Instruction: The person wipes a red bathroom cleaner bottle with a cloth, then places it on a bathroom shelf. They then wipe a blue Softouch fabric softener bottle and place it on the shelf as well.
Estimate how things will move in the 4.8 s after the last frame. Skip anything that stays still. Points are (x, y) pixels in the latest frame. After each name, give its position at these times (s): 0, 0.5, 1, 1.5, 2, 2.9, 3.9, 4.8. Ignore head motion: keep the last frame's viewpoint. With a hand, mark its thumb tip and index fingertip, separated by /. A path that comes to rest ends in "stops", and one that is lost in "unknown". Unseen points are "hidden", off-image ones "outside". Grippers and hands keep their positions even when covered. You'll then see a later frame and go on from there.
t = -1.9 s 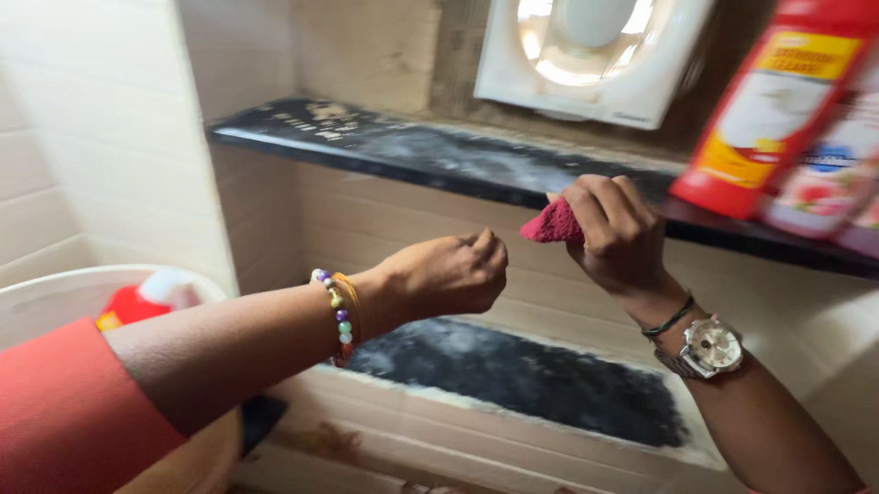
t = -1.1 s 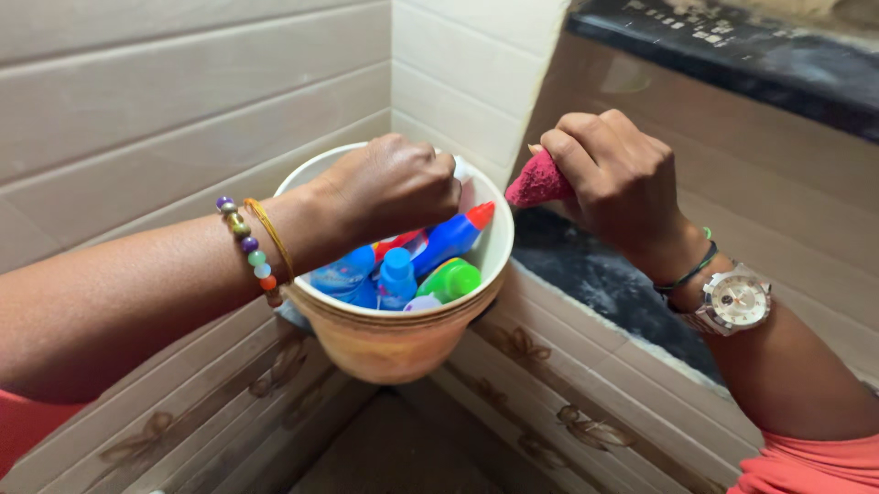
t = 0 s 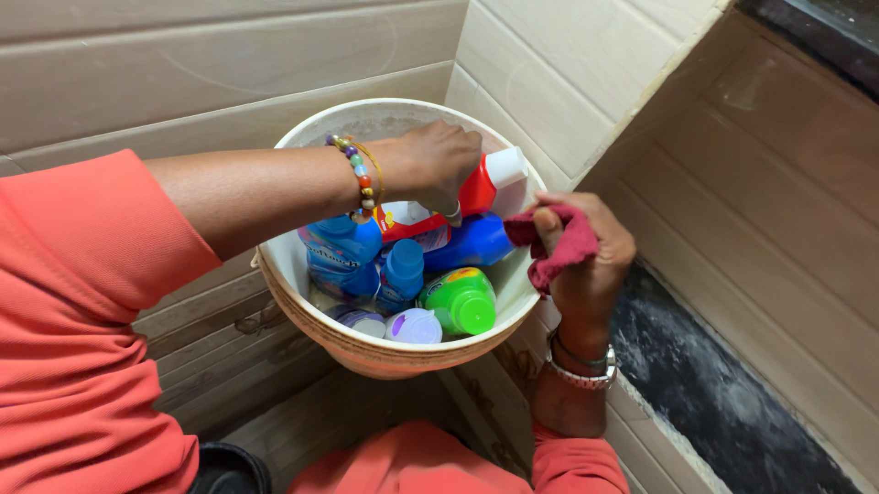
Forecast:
red bathroom cleaner bottle with white cap: (446, 206) (437, 191) (418, 189) (375, 145) (252, 192) outside outside outside
dark pink cloth: (558, 242) (545, 255) (545, 259) (545, 258) (535, 246) (506, 425) (522, 450) outside
left hand: (448, 223)/(458, 163) (443, 229)/(464, 155) (445, 216)/(459, 159) (437, 143)/(436, 86) (355, 165)/(341, 80) outside/(202, 320) outside/(449, 465) (398, 491)/(412, 450)
right hand: (539, 210)/(544, 201) (526, 229)/(525, 222) (524, 230)/(525, 221) (527, 227)/(527, 222) (521, 217)/(519, 213) (538, 420)/(530, 384) (516, 463)/(477, 431) outside/(497, 482)

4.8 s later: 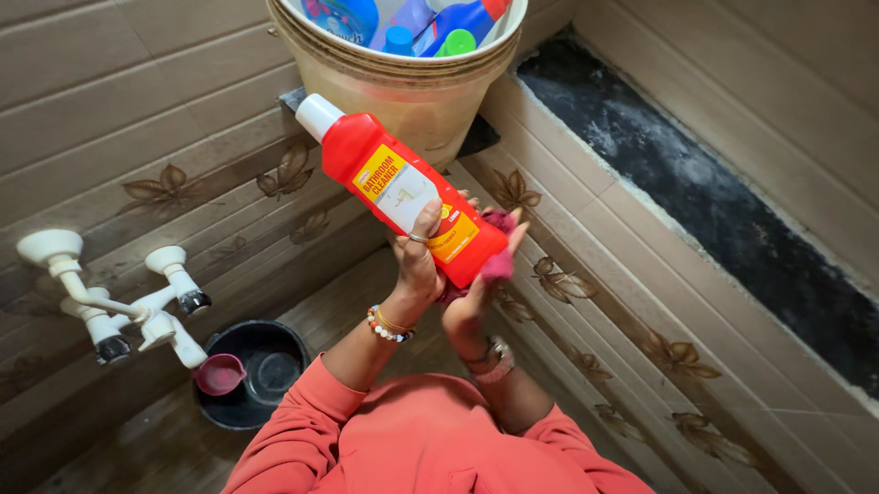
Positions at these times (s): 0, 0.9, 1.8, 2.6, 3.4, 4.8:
red bathroom cleaner bottle with white cap: (405, 192) (402, 212) (446, 237) (480, 216) (478, 220) (474, 259)
dark pink cloth: (494, 251) (500, 276) (527, 306) (477, 303) (442, 291) (504, 214)
left hand: (435, 206)/(442, 189) (444, 254)/(452, 228) (466, 267)/(499, 236) (442, 221)/(495, 213) (425, 230)/(486, 233) (460, 306)/(461, 235)
right hand: (490, 276)/(511, 227) (498, 311)/(523, 272) (514, 338)/(551, 291) (471, 315)/(472, 285) (429, 305)/(422, 265) (478, 215)/(526, 143)

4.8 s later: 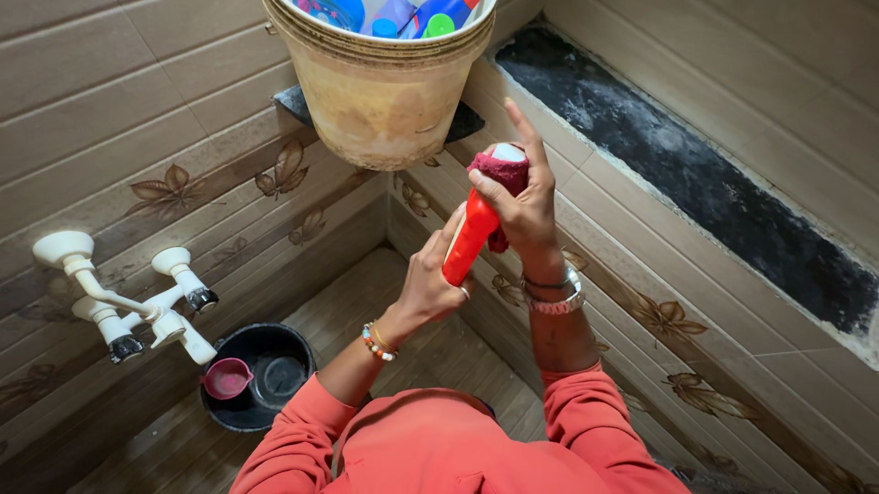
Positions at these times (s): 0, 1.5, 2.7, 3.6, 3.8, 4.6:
red bathroom cleaner bottle with white cap: (475, 226) (459, 239) (473, 239) (455, 254) (439, 252) (470, 250)
dark pink cloth: (500, 173) (494, 177) (509, 191) (507, 186) (443, 226) (505, 186)
left hand: (465, 274)/(461, 204) (465, 278)/(474, 229) (473, 290)/(452, 212) (455, 308)/(463, 233) (449, 294)/(446, 223) (455, 300)/(458, 220)
right hand: (476, 176)/(514, 104) (462, 178)/(489, 128) (479, 191)/(497, 169) (486, 209)/(483, 164) (456, 237)/(459, 197) (490, 176)/(484, 167)

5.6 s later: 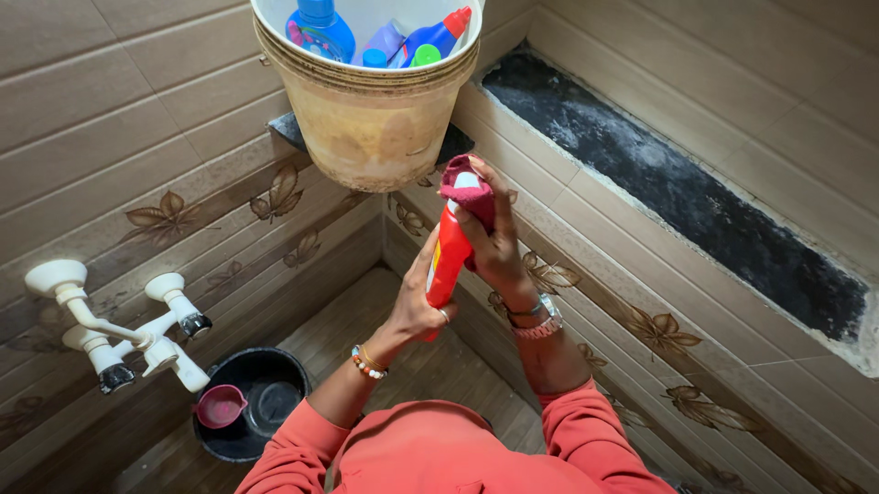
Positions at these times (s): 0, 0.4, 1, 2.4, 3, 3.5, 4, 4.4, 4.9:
red bathroom cleaner bottle with white cap: (449, 254) (461, 254) (459, 251) (462, 283) (459, 287) (440, 266) (456, 276) (452, 287) (439, 252)
dark pink cloth: (468, 192) (498, 177) (489, 190) (484, 222) (485, 233) (466, 213) (482, 215) (483, 209) (447, 213)
left hand: (451, 304)/(439, 226) (454, 307)/(446, 228) (452, 294)/(436, 225) (449, 322)/(455, 249) (443, 323)/(451, 253) (440, 314)/(438, 244) (448, 318)/(447, 242) (440, 337)/(474, 292) (455, 295)/(446, 232)
right hand: (461, 209)/(472, 174) (500, 183)/(477, 189) (472, 201)/(472, 184) (485, 209)/(465, 209) (483, 225)/(463, 224) (463, 230)/(445, 197) (451, 235)/(463, 202) (466, 235)/(456, 198) (444, 257)/(456, 189)

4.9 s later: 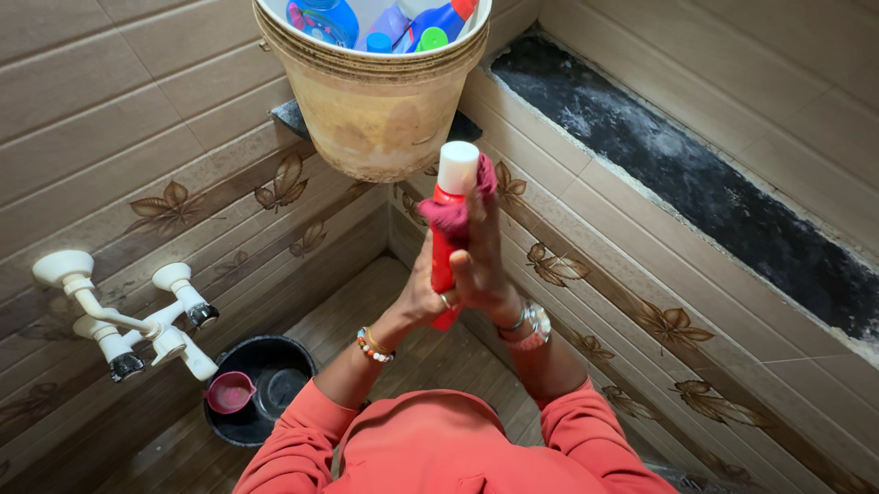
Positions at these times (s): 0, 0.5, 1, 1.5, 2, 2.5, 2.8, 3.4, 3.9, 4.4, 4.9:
red bathroom cleaner bottle with white cap: (446, 244) (464, 247) (467, 274) (456, 253) (450, 240) (438, 230) (464, 252) (475, 248) (457, 228) (462, 231) (465, 231)
dark pink cloth: (457, 206) (485, 198) (503, 196) (492, 181) (489, 182) (464, 232) (517, 194) (516, 165) (501, 189) (496, 184) (519, 180)
left hand: (462, 288)/(454, 225) (464, 288)/(444, 212) (464, 323)/(486, 262) (467, 284)/(470, 249) (458, 263)/(442, 236) (439, 248)/(435, 220) (457, 270)/(464, 238) (466, 270)/(468, 243) (466, 255)/(443, 226) (483, 266)/(448, 225) (474, 261)/(452, 230)
right hand: (453, 251)/(468, 181) (464, 219)/(502, 147) (494, 221)/(472, 147) (476, 185)/(475, 155) (471, 190)/(488, 148) (453, 242)/(480, 192) (510, 204)/(491, 163) (518, 177)/(476, 151) (481, 199)/(501, 158) (465, 187)/(480, 163) (509, 191)/(471, 163)

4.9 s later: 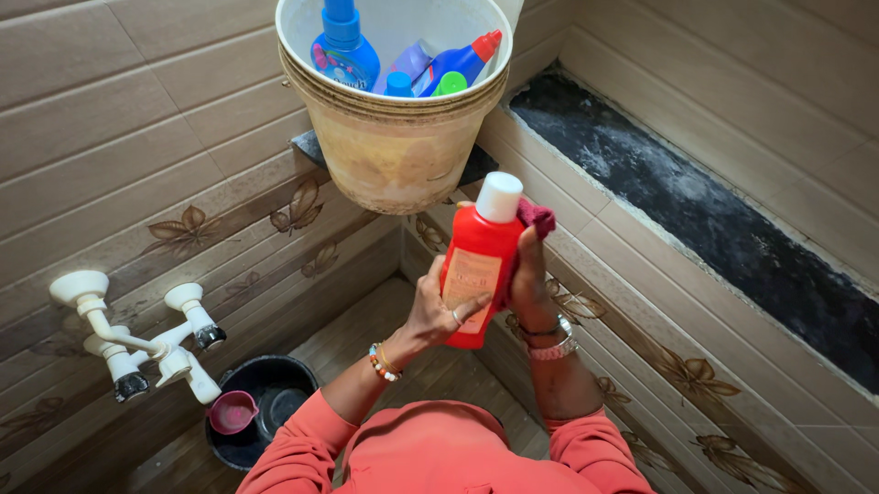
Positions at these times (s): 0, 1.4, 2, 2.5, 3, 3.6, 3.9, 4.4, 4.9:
red bathroom cleaner bottle with white cap: (479, 265) (494, 331) (465, 298) (469, 293) (466, 289) (485, 293) (471, 279) (479, 291) (474, 287)
dark pink cloth: (536, 220) (551, 277) (471, 297) (492, 287) (509, 287) (547, 276) (484, 285) (506, 268) (504, 251)
left hand: (487, 296)/(466, 263) (488, 372)/(487, 308) (486, 356)/(454, 262) (476, 356)/(456, 262) (462, 348)/(458, 263) (478, 354)/(471, 266) (479, 342)/(462, 253) (472, 340)/(460, 258) (472, 357)/(481, 268)
right hand: (525, 232)/(487, 199) (535, 285)/(502, 260) (458, 290)/(489, 251) (481, 279)/(509, 237) (520, 300)/(543, 229) (529, 294)/(553, 228) (488, 319)/(482, 257) (492, 272)/(493, 253) (506, 273)/(504, 222)

